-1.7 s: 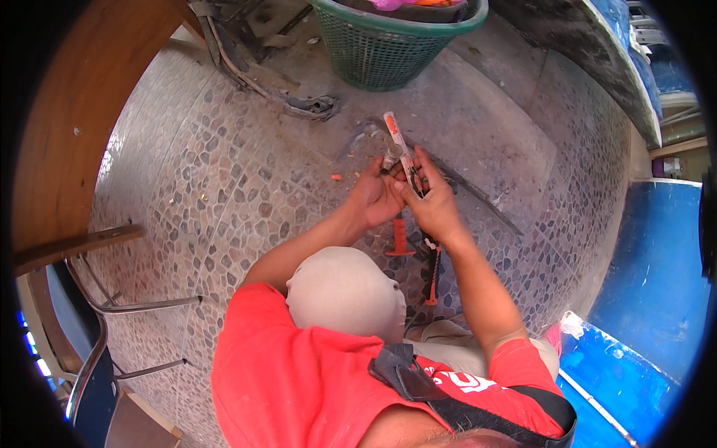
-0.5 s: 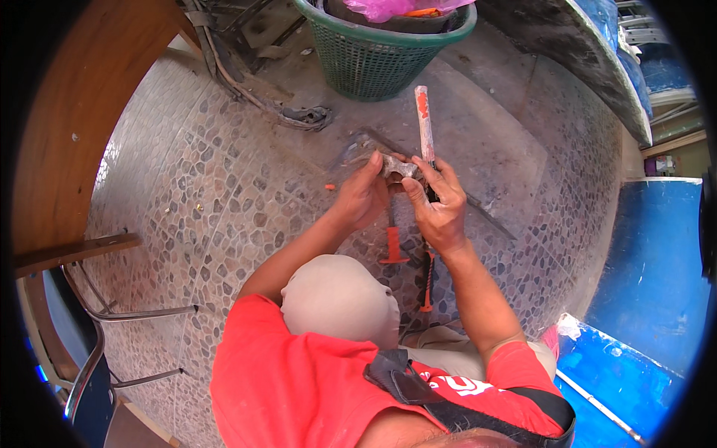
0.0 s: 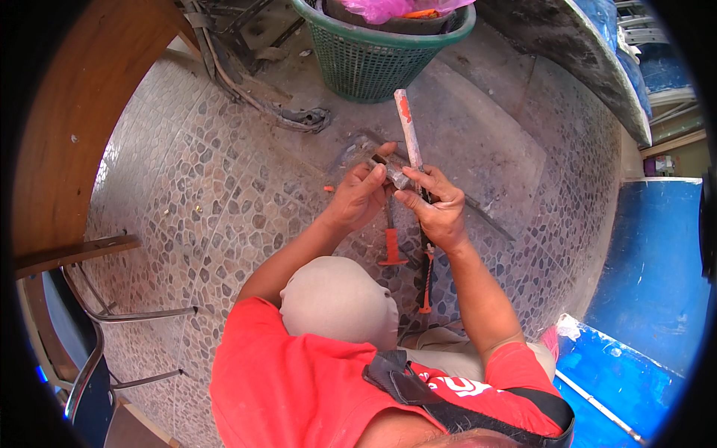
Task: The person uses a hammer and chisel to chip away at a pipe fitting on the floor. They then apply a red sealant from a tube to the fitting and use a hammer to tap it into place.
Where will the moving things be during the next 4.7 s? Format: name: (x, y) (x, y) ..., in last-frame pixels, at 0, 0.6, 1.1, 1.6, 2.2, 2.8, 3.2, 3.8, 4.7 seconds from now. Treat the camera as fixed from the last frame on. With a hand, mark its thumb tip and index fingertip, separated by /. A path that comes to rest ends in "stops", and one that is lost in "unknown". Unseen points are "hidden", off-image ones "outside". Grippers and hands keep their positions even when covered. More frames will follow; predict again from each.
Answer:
metal claw hammer head: (391, 174) (376, 180) (370, 179) (371, 176) (381, 183) stops
worn orange and black hammer handle: (417, 164) (407, 173) (406, 184) (402, 194) (402, 193) (400, 197) stops
left hand: (376, 166)/(394, 148) (365, 165)/(383, 153) (360, 162)/(376, 162) (387, 175)/(392, 168) (402, 190)/(402, 183) stops
right hand: (399, 198)/(403, 171) (406, 186)/(412, 154) (405, 187)/(403, 165) (403, 192)/(403, 178) (420, 173)/(411, 172) (416, 182)/(403, 179) (414, 182)/(403, 178) (410, 191)/(401, 180) (412, 182)/(406, 185)

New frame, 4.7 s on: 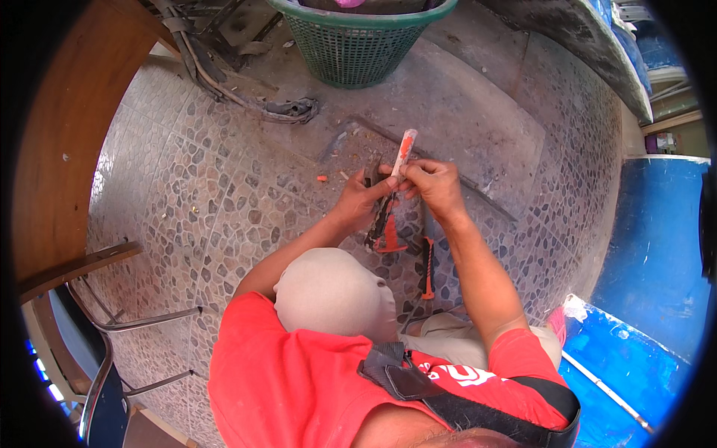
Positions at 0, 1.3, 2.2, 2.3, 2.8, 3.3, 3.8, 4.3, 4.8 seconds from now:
metal claw hammer head: (372, 170) (372, 172) (373, 172) (370, 172) (369, 171) (363, 164) (354, 161) (340, 153) (342, 157)
left hand: (391, 178)/(393, 173) (392, 180)/(395, 172) (391, 179)/(392, 172) (391, 178)/(393, 170) (388, 175)/(391, 168) (374, 165)/(377, 158) (371, 159)/(369, 152) (359, 156)/(359, 152) (359, 159)/(360, 162)
right hand: (405, 166)/(398, 170) (407, 165)/(397, 168) (408, 171)/(398, 167) (407, 168)/(397, 164) (406, 165)/(400, 158) (380, 190)/(388, 158) (388, 189)/(387, 164) stops

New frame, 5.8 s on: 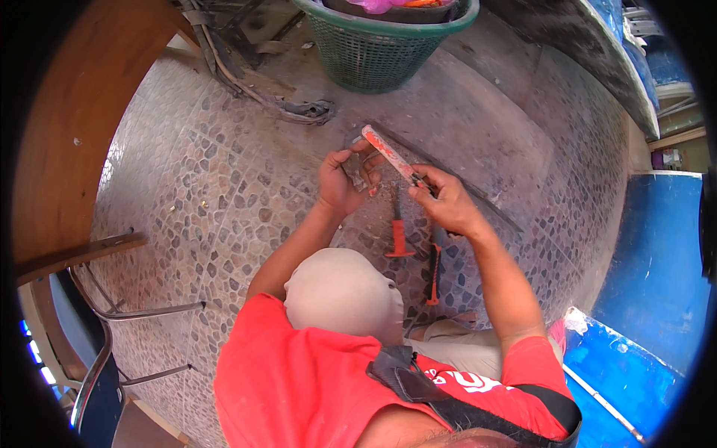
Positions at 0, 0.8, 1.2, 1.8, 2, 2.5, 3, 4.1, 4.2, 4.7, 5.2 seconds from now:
metal claw hammer head: (355, 171) (358, 188) (359, 192) (366, 173) (363, 176) (378, 177) (387, 185) (378, 178) stops
worn orange and black hammer handle: (414, 179) (450, 197) (450, 199) (458, 173) (456, 177) (435, 205) (412, 174) (363, 152) (372, 156) (379, 161) (378, 164)
small sledgehammer with orange and black handle: (435, 246) (435, 246) (435, 246) (435, 246) (435, 246) (435, 246) (435, 246) (439, 235) (438, 236) (463, 178) (450, 188)
left hand: (344, 152)/(367, 146) (348, 163)/(394, 166) (354, 163)/(396, 176) (360, 163)/(370, 164) (366, 173)/(367, 170) (369, 171)/(360, 164) (397, 188)/(401, 165) (371, 174)/(372, 164) (372, 175)/(373, 164) (377, 176)/(382, 162) (377, 177)/(382, 163)
right hand: (414, 192)/(412, 171) (455, 209)/(446, 186) (458, 212)/(449, 188) (474, 195)/(466, 161) (470, 203)/(461, 168) (461, 216)/(444, 189) (420, 181)/(415, 162) (427, 215)/(429, 215) (424, 212)/(426, 213) (434, 176)/(448, 147) (434, 200)/(441, 146)

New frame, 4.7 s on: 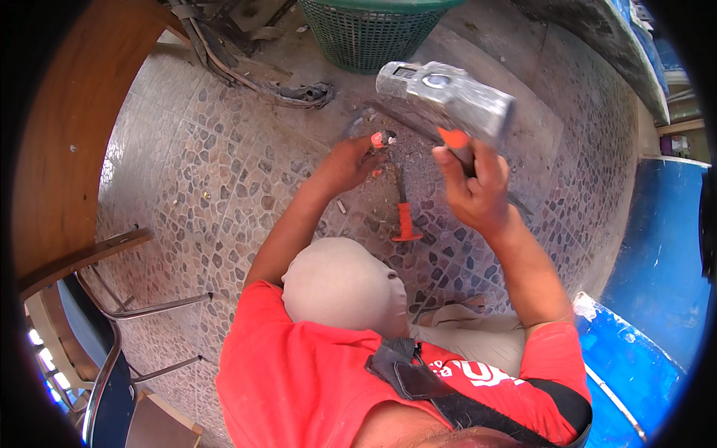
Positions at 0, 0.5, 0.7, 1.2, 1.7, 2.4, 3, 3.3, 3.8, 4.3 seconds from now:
metal claw hammer head: (383, 160) (385, 163) hidden hidden hidden hidden (379, 168) (381, 167) (390, 124) (428, 169)
worn orange and black hammer handle: (381, 142) (380, 146) hidden hidden hidden hidden (396, 209) (395, 215) (394, 171) (415, 150)
small sledgehammer with orange and black handle: (468, 160) (453, 171) (426, 161) (413, 164) (425, 161) (423, 164) (514, 214) (510, 230) (510, 239) (509, 229)
left hand: (379, 158)/(384, 144) (380, 160)/(384, 145) (379, 159)/(381, 147) (378, 157)/(379, 145) (379, 161)/(378, 151) (376, 162)/(375, 150) (392, 202)/(397, 190) (399, 206)/(384, 188) (401, 183)/(400, 169) (412, 156)/(422, 134)
right hand: (438, 157)/(451, 127) (437, 183)/(443, 125) (432, 177)/(425, 126) (433, 184)/(415, 141) (432, 180)/(423, 132) (436, 183)/(429, 135) (512, 226)/(516, 189) (508, 238)/(512, 210) (506, 245)/(503, 230) (510, 239)/(503, 231)

